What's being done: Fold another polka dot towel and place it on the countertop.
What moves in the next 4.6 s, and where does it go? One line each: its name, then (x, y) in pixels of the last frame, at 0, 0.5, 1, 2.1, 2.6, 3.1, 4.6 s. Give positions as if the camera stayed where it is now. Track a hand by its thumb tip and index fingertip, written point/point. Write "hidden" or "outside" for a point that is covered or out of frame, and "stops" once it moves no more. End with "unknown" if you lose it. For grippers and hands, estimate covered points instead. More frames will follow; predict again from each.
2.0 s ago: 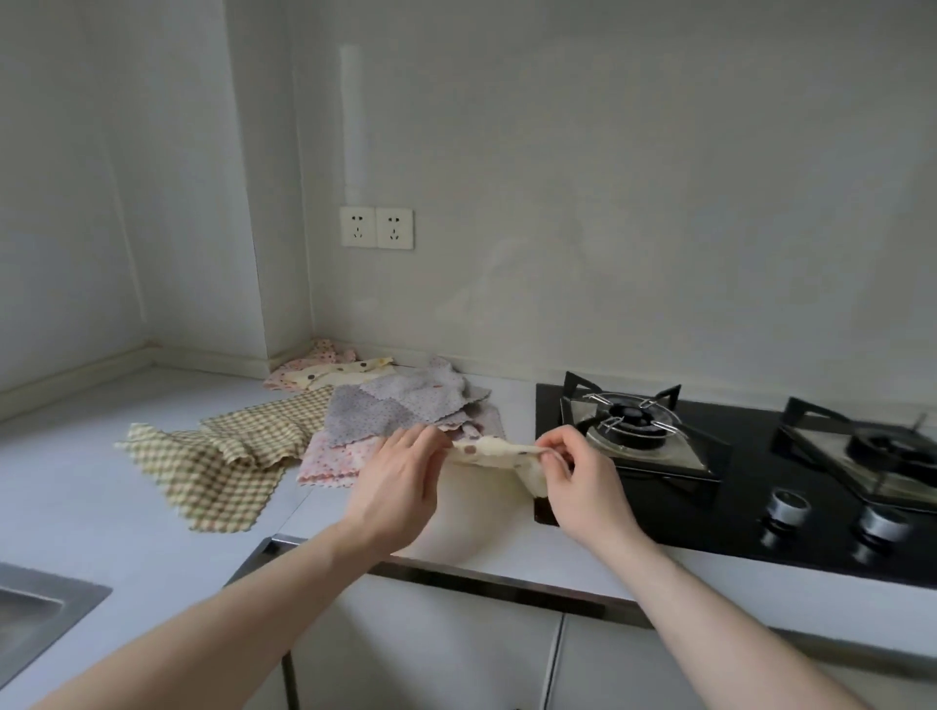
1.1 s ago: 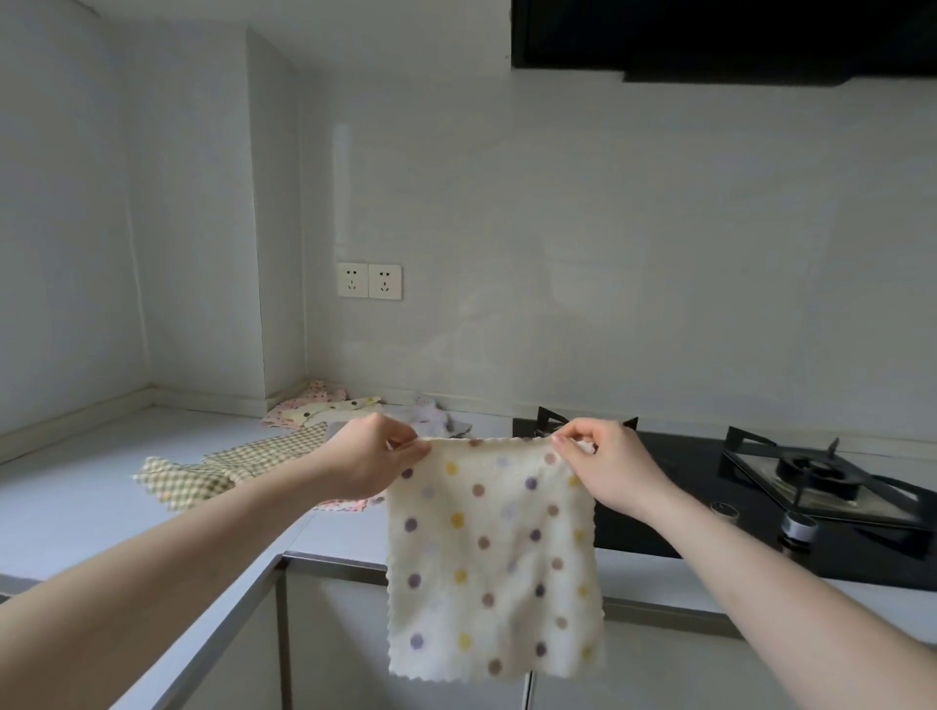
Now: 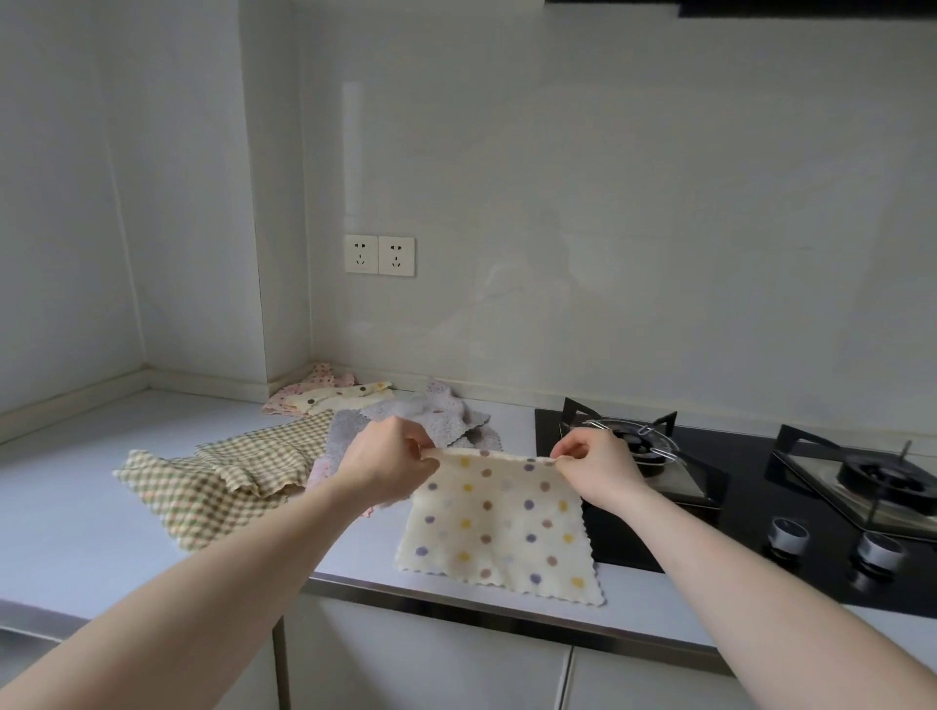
cream polka dot towel: (498, 527) (500, 557) (503, 556) (505, 545) (509, 544) (485, 534) (470, 535)
left hand: (428, 460)/(433, 460) (430, 527)/(437, 521) (442, 551)/(441, 544) (446, 511)/(440, 477) (427, 510)/(425, 487) (420, 517)/(426, 494) (451, 511)/(448, 488)
right hand: (562, 462)/(551, 462) (581, 549)/(566, 552) (567, 557)/(565, 559) (568, 522)/(576, 512) (583, 519)/(593, 508) (533, 479)/(534, 457) (504, 514)/(502, 500)

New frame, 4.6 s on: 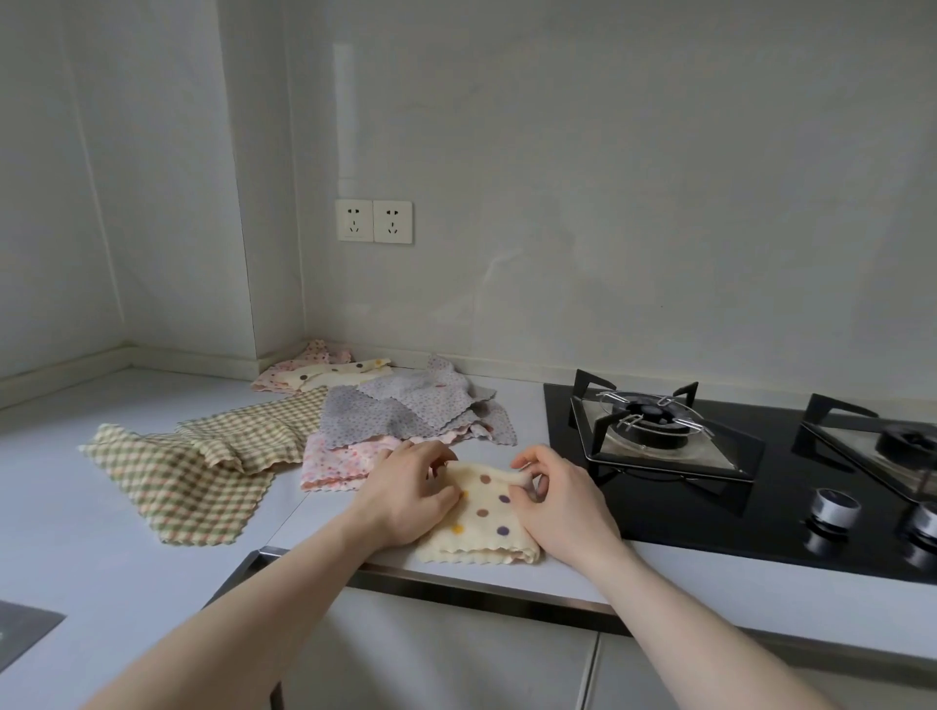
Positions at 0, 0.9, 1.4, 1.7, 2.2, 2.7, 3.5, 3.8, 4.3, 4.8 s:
cream polka dot towel: (479, 511) (485, 486) (485, 490) (482, 491) (486, 491) (483, 483) (641, 296) outside outside outside
left hand: (457, 484)/(454, 461) (451, 475)/(458, 457) (462, 490)/(448, 488) (464, 480)/(434, 492) (472, 483)/(457, 470) (458, 489)/(456, 470) (575, 270)/(583, 286) (850, 230)/(872, 239) outside outside
right hand: (517, 487)/(515, 471) (531, 482)/(517, 476) (528, 498)/(525, 500) (510, 483)/(528, 493) (513, 490)/(520, 449) (515, 497)/(525, 481) (684, 312)/(682, 330) outside outside outside

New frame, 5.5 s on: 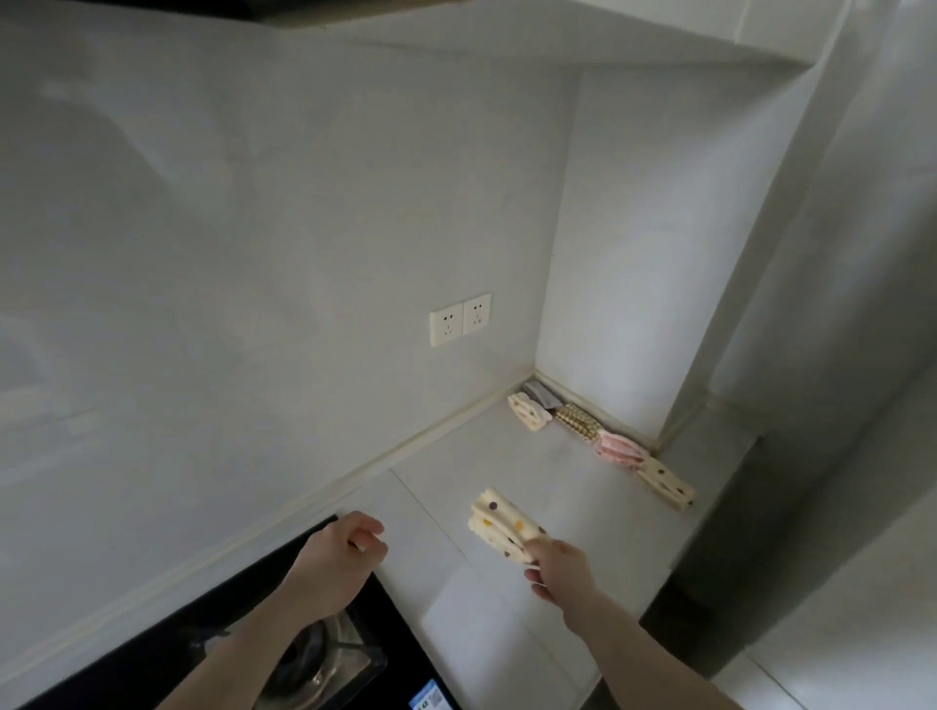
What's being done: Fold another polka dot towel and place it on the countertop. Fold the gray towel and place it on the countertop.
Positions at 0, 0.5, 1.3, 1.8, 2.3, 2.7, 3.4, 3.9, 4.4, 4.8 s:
cream polka dot towel: (507, 527) (565, 470) (563, 428) (569, 428) (575, 436) (575, 436) hidden hidden hidden hidden
left hand: (378, 549)/(385, 536) (451, 480)/(448, 474) (474, 444)/(470, 440) (473, 456)/(467, 452) (405, 562)/(407, 554) outside unknown
right hand: (528, 551)/(528, 554) (582, 482)/(583, 494) (574, 442)/(575, 445) (576, 447)/(601, 444) (494, 502)/(491, 470) (353, 700)/(327, 644) outside outside outside outside

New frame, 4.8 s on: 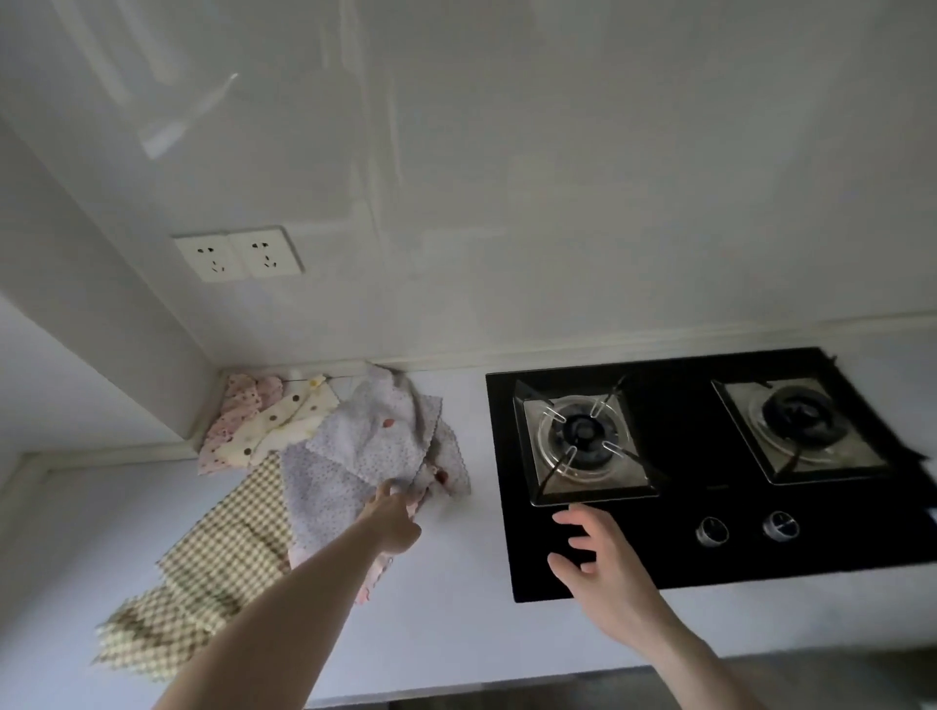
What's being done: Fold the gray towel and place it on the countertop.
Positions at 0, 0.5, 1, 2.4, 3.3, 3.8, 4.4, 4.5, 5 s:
gray speckled towel: (375, 430) (381, 426) (375, 552) (422, 582) (463, 633) (478, 611) (479, 568) (479, 558) (482, 542)
left hand: (407, 529)/(409, 495) (380, 435)/(388, 424) (341, 488)/(345, 470) (382, 575)/(369, 596) (352, 618)/(359, 631) (381, 553)/(386, 558) (430, 548)/(421, 539) (425, 543)/(417, 541) (410, 570)/(414, 570)
right hand: (552, 556)/(554, 518) (557, 572)/(557, 534) (373, 607)/(394, 532) (409, 626)/(429, 617) (525, 623)/(535, 639) (516, 537)/(518, 542) (515, 532)/(513, 537) (517, 527)/(515, 530) (526, 540)/(526, 548)

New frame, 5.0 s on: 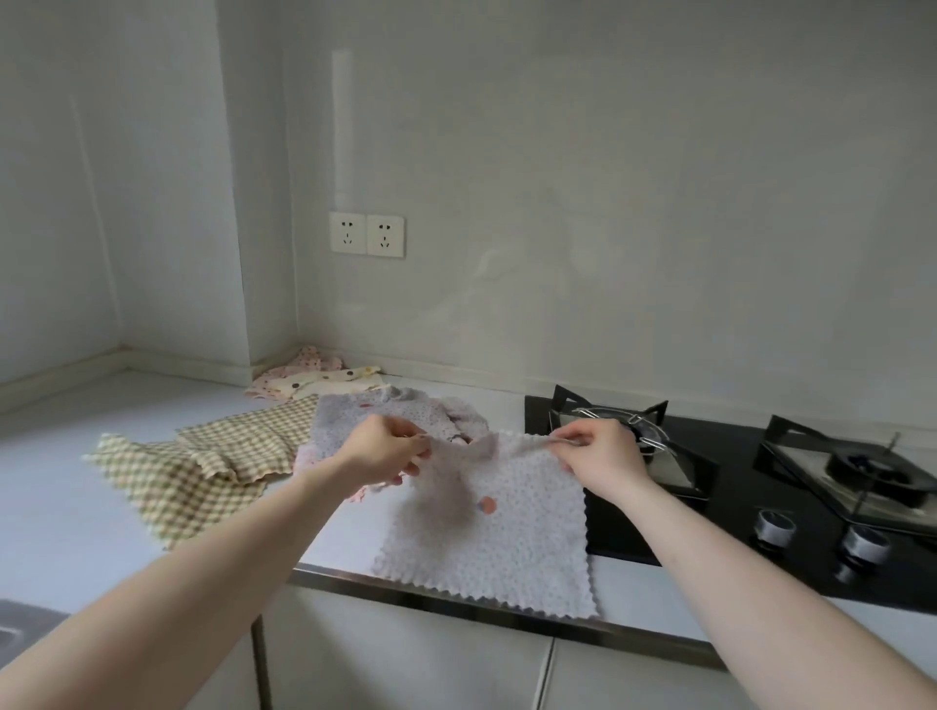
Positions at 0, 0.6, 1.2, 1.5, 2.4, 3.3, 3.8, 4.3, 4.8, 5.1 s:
gray speckled towel: (492, 523) (485, 555) (495, 566) (521, 563) (515, 519) (541, 508) (500, 500) (483, 497) stops
left hand: (423, 441)/(426, 448) (406, 510)/(413, 508) (413, 531)/(419, 543) (492, 558)/(477, 511) (482, 501)/(465, 464) (457, 499)/(452, 485) (442, 486)/(451, 481) (435, 471)/(442, 483) (458, 479)/(448, 457) (463, 462)/(455, 446)
right hand: (550, 444)/(550, 444) (568, 545)/(561, 546) (559, 567)/(570, 574) (559, 540)/(574, 517) (560, 492)/(566, 477) (616, 474)/(626, 458) (516, 440)/(522, 419) (518, 445)/(514, 438) (511, 477)/(521, 479) (512, 474)/(520, 474)

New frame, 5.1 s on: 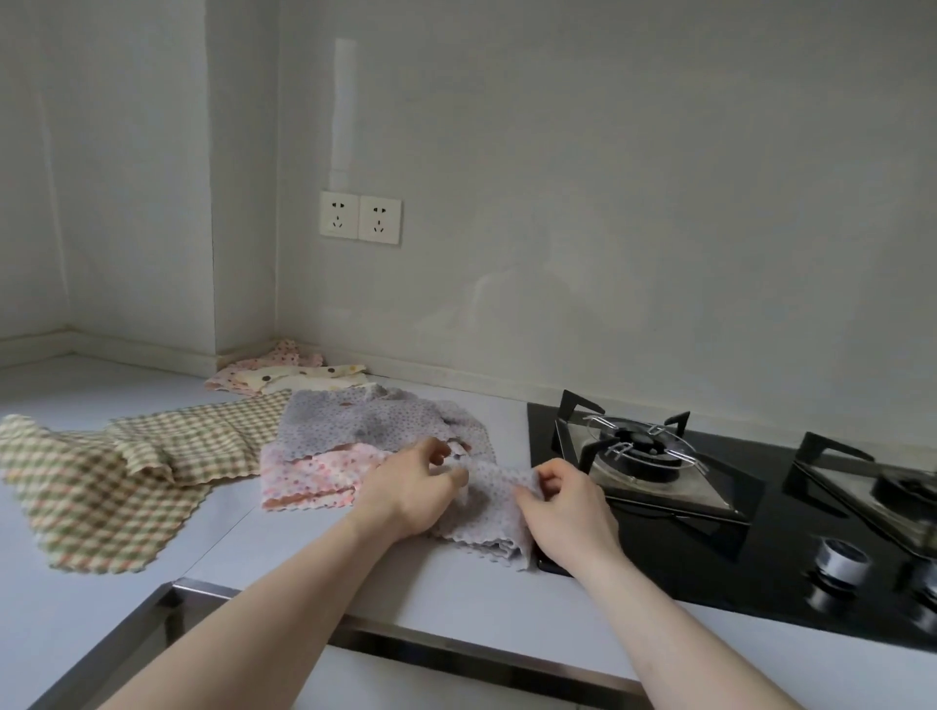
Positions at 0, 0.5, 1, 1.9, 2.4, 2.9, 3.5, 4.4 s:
gray speckled towel: (489, 512) (490, 521) (485, 529) (492, 495) (492, 505) (502, 511) (494, 507) (572, 474)
left hand: (461, 469)/(451, 452) (463, 487)/(446, 492) (464, 489)/(445, 501) (454, 482)/(465, 478) (463, 491)/(458, 486) (475, 507)/(451, 508) (467, 504)/(465, 493) (531, 429)/(509, 430)
right hand: (519, 486)/(529, 486) (520, 494)/(522, 477) (517, 498)/(514, 481) (539, 503)/(523, 496) (529, 510)/(521, 517) (509, 492)/(528, 490) (523, 513)/(529, 502) (625, 505)/(628, 506)

